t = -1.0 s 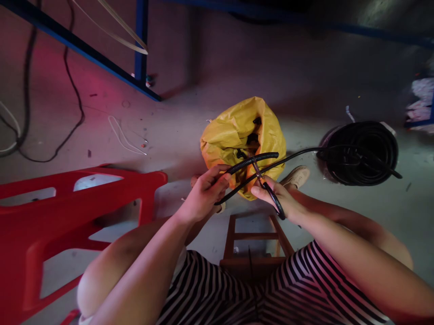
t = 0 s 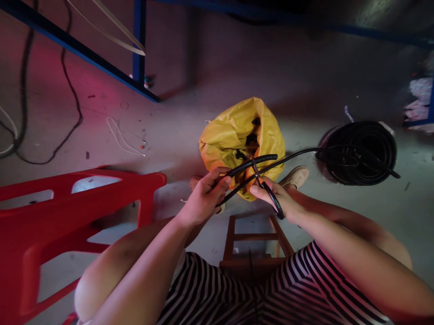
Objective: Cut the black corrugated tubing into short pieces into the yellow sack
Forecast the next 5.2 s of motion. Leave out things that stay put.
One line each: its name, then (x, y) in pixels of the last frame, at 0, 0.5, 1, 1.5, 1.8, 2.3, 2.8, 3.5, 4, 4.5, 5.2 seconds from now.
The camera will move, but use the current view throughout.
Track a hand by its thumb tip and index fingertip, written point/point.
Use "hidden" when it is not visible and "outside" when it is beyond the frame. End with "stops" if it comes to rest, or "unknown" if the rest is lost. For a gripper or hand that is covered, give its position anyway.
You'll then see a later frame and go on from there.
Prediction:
black-handled scissors: (262, 183) (263, 184) (267, 179) (266, 176) (262, 178) (256, 186) (253, 189) (257, 193) stops
left hand: (232, 177)/(233, 175) (230, 175)/(231, 175) (230, 175)/(231, 174) (231, 176)/(230, 175) (230, 178)/(229, 180) (236, 177)/(233, 185) (230, 179)/(231, 183) (229, 181)/(225, 185) (240, 178)/(237, 187) stops
right hand: (249, 187)/(248, 188) (250, 187)/(250, 189) (254, 180)/(256, 186) (255, 177)/(265, 191) (253, 180)/(265, 193) (243, 191)/(257, 198) (242, 193)/(255, 201) (245, 195)/(252, 201) (242, 198)/(250, 200) (244, 197)/(249, 197) (243, 196)/(248, 196)

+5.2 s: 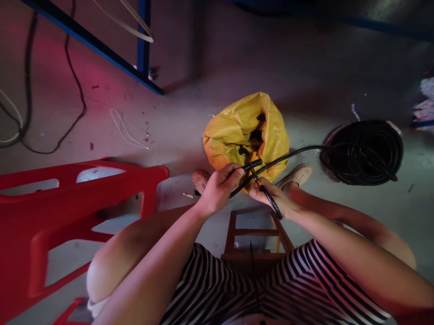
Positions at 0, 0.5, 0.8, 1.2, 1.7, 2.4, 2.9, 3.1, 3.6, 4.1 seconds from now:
black-handled scissors: (261, 187) (260, 188) (260, 188) (260, 188) (260, 188) (259, 189) (265, 176) (263, 177) (260, 184) (262, 188)
right hand: (248, 191)/(252, 192) (247, 192)/(250, 191) (247, 192)/(254, 193) (248, 192)/(254, 194) (247, 193)/(253, 194) (249, 191)/(258, 202) (257, 175)/(263, 191) (255, 176)/(261, 191) (250, 185)/(261, 196) (250, 192)/(251, 189)

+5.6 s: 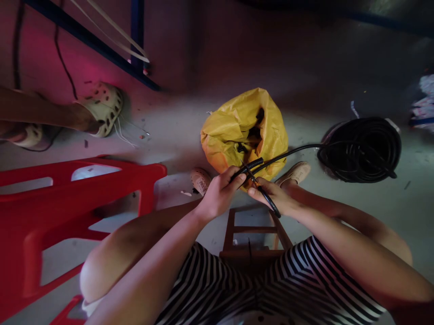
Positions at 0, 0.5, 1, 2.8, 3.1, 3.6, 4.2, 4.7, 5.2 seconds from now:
black-handled scissors: (258, 187) (258, 187) (258, 187) (267, 178) (261, 183) stops
long black corrugated tubing: (239, 172) (239, 170) (239, 170) hidden (232, 162) (235, 165) (236, 166) (237, 167) (238, 169)
right hand: (246, 191)/(254, 193) (248, 191)/(260, 199) (247, 191)/(259, 199) (254, 183)/(255, 185) (246, 193)/(255, 191) (245, 195)/(254, 192) (246, 192)/(255, 192) (245, 190)/(255, 192) (246, 187)/(253, 192)

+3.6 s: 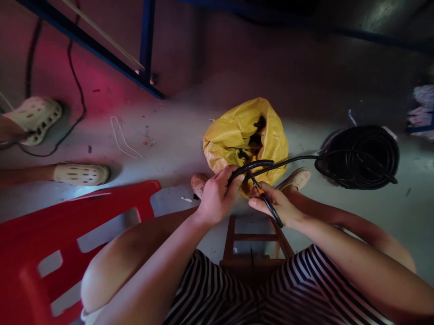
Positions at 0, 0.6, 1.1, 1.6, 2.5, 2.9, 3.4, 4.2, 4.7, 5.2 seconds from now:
black-handled scissors: (262, 194) (262, 193) (261, 192) (261, 191) (263, 187) (263, 187) (262, 187) (259, 188) (257, 188) (267, 171)
long black corrugated tubing: (237, 172) (238, 173) (239, 174) (240, 176) (239, 174) (239, 174) (238, 175) (237, 176) (236, 176) (250, 187)
left hand: (241, 175)/(242, 172) (242, 177)/(242, 174) (243, 178)/(245, 175) (243, 179)/(244, 178) (240, 179)/(240, 178) (240, 180)/(241, 178) (241, 180)/(242, 178) (239, 180)/(238, 183) (237, 180)/(237, 184) (251, 190)/(251, 190)
right hand: (247, 202)/(256, 199) (248, 199)/(257, 198) (247, 197)/(257, 198) (248, 194)/(255, 199) (250, 191)/(255, 195) (250, 191)/(255, 195) (249, 190)/(253, 196) (246, 192)/(257, 201) (246, 193)/(256, 200) (249, 191)/(260, 186)

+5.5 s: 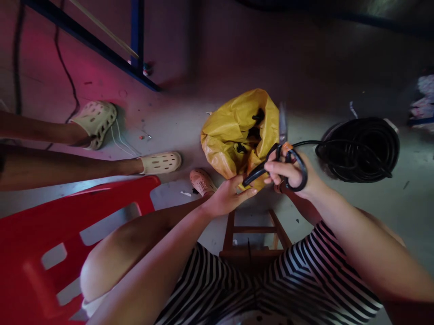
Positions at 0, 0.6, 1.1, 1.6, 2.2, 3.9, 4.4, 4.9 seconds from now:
black-handled scissors: (287, 149) (320, 129) (310, 133) (265, 184) (267, 177) hidden (266, 170) (257, 176)
long black corrugated tubing: (255, 174) (255, 166) (243, 165) (230, 149) (237, 162) (237, 162) (234, 162) (229, 167)
left hand: (258, 190)/(254, 188) (237, 182)/(242, 185) (238, 172)/(240, 174) (228, 159)/(229, 161) (234, 167)/(236, 169) (233, 168)/(234, 172) (230, 168)/(232, 173) (226, 174)/(224, 184)
right hand: (263, 166)/(269, 164) (293, 132)/(300, 139) (295, 126)/(301, 137) (252, 199)/(261, 192) (256, 178)/(264, 187) unknown

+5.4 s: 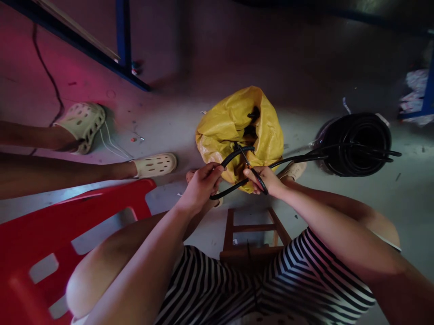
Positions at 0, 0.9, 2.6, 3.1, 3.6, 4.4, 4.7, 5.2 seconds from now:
black-handled scissors: (253, 171) (269, 152) (290, 140) (282, 151) (293, 151) (271, 184) (271, 182) (270, 179)
long black corrugated tubing: (227, 162) (244, 172) (248, 177) (243, 166) (250, 162) (233, 156) (236, 160) (236, 165)
left hand: (228, 168)/(222, 174) (243, 176)/(242, 182) unknown
right hand: (242, 170)/(254, 182) (250, 155)/(252, 163) (268, 148)/(273, 157) (259, 169)/(271, 162) (264, 164)/(275, 161) (258, 196)/(267, 192) (256, 192)/(266, 189) (256, 186)/(263, 187)

